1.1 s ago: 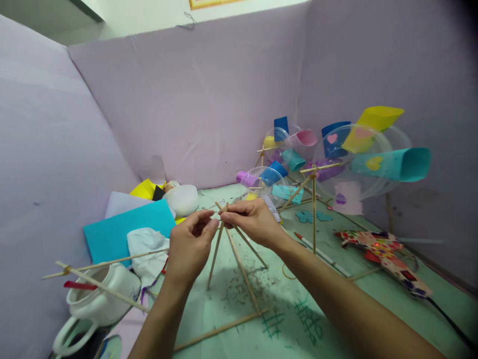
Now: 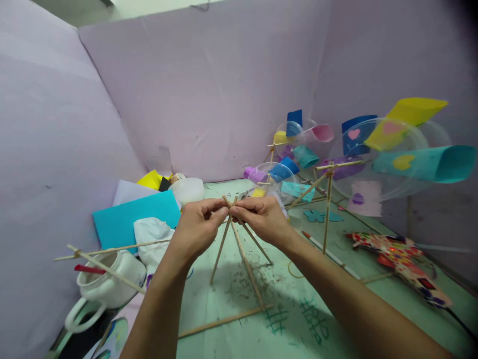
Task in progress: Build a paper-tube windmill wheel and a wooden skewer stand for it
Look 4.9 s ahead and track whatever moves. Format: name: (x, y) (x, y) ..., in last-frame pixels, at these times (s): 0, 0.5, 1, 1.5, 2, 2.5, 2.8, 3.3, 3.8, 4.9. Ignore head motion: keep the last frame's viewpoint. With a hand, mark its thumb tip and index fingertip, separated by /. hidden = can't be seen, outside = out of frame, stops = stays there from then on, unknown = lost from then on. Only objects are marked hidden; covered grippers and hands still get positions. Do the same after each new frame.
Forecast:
wooden skewer stand: (233, 228) (232, 231) (231, 229) (231, 228) (240, 235) (245, 234) (242, 234) (239, 232) (238, 233) (249, 245)
thin yellow rubber band: (295, 270) (295, 270) (295, 270) (295, 270) (295, 270) (265, 246) (249, 233) (222, 212) (218, 214) hidden
left hand: (228, 211)/(234, 216) (226, 224)/(228, 234) (228, 213)/(227, 213) (235, 210)/(230, 215) (286, 287)/(291, 289) unknown
right hand: (229, 209)/(231, 221) (225, 216)/(229, 225) (226, 216)/(225, 223) (228, 214)/(224, 218) (228, 217)/(232, 226) (229, 217)/(234, 227) (228, 219)/(234, 229) stops

